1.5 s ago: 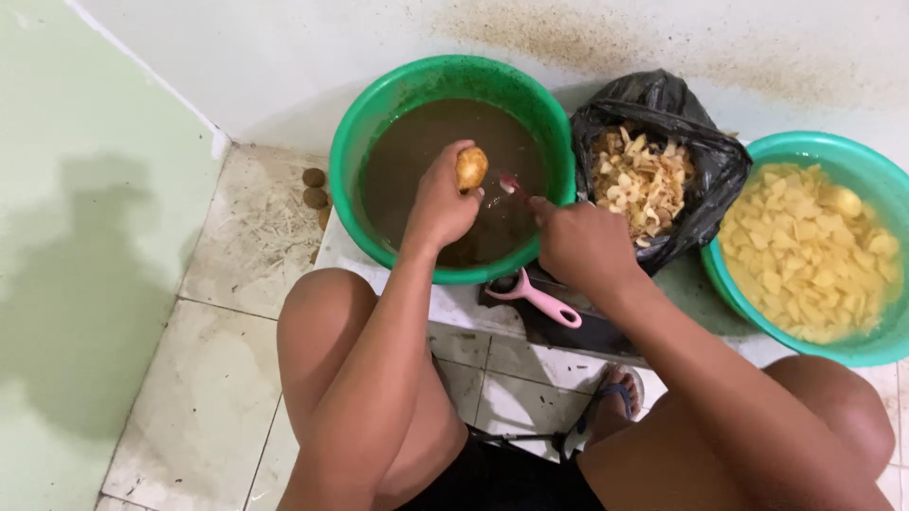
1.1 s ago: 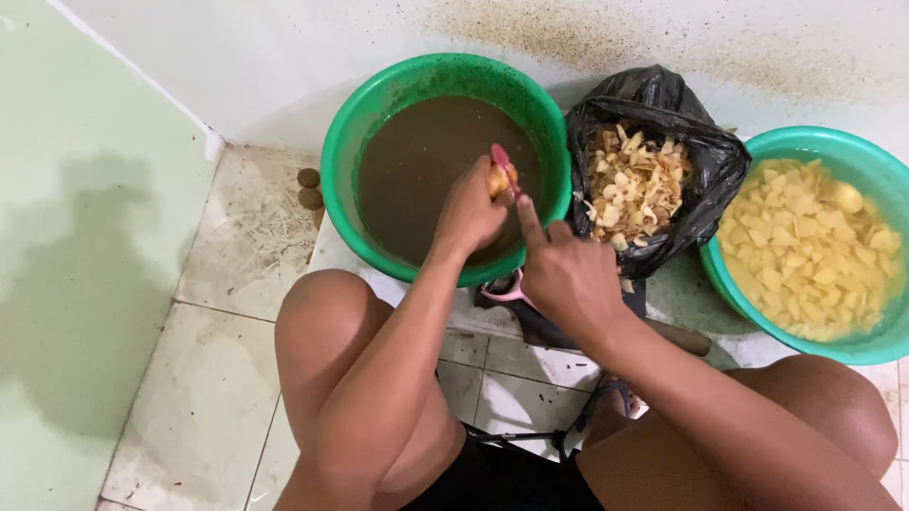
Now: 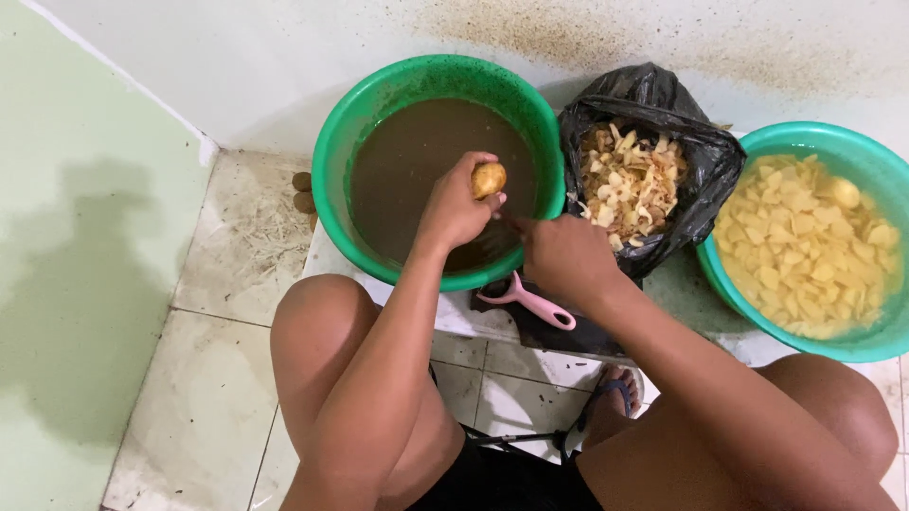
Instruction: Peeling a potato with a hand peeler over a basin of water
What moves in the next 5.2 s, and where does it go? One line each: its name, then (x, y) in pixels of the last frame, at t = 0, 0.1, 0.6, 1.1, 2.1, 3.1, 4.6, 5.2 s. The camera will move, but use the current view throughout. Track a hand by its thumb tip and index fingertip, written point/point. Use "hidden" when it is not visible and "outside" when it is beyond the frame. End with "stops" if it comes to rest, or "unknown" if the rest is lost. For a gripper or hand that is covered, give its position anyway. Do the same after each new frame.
small brown potato: (489, 179) (489, 174) (492, 186) (491, 189) (453, 163) (485, 178) (461, 159) (468, 166)
dark pink toothbrush: (508, 220) (516, 219) (513, 196) (508, 195) (514, 220) (515, 186) (518, 175) (514, 185)
left hand: (504, 197)/(494, 157) (500, 197)/(494, 156) (511, 206)/(500, 178) (507, 210)/(496, 183) (463, 181)/(459, 138) (507, 196)/(483, 167) (471, 168)/(457, 131) (490, 192)/(477, 140)
right hand: (533, 245)/(519, 233) (533, 246)/(520, 236) (540, 261)/(524, 211) (532, 262)/(517, 213) (539, 231)/(525, 222) (532, 242)/(527, 207) (545, 214)/(529, 192) (547, 225)/(532, 190)

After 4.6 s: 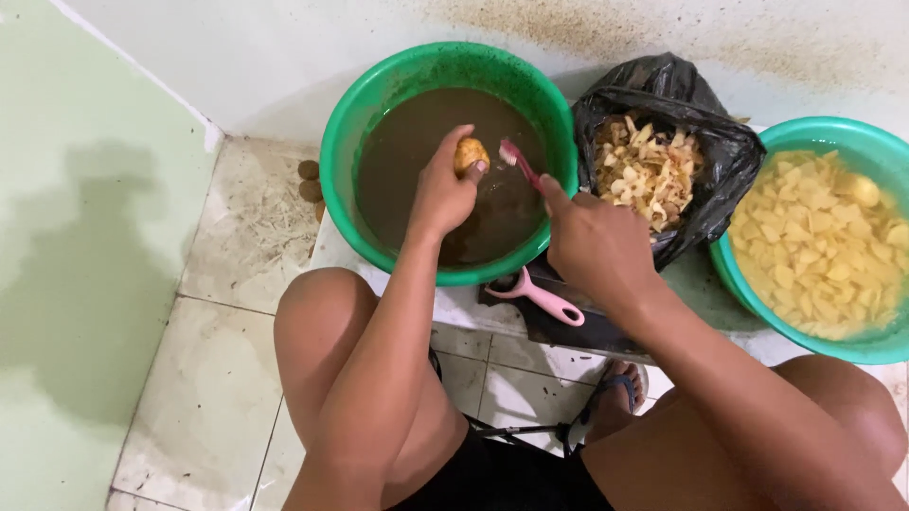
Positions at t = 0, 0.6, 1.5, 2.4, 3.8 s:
small brown potato: (472, 156) (478, 163) (484, 168) (496, 176) (492, 173)
left hand: (482, 165)/(468, 127) (501, 190)/(488, 137) (499, 198)/(500, 153) (509, 205)/(513, 155) (508, 205)/(509, 157)
right hand: (558, 214)/(541, 190) (559, 225)/(544, 189) (580, 189)/(560, 180) (578, 190)/(555, 179) (552, 181)/(554, 173)

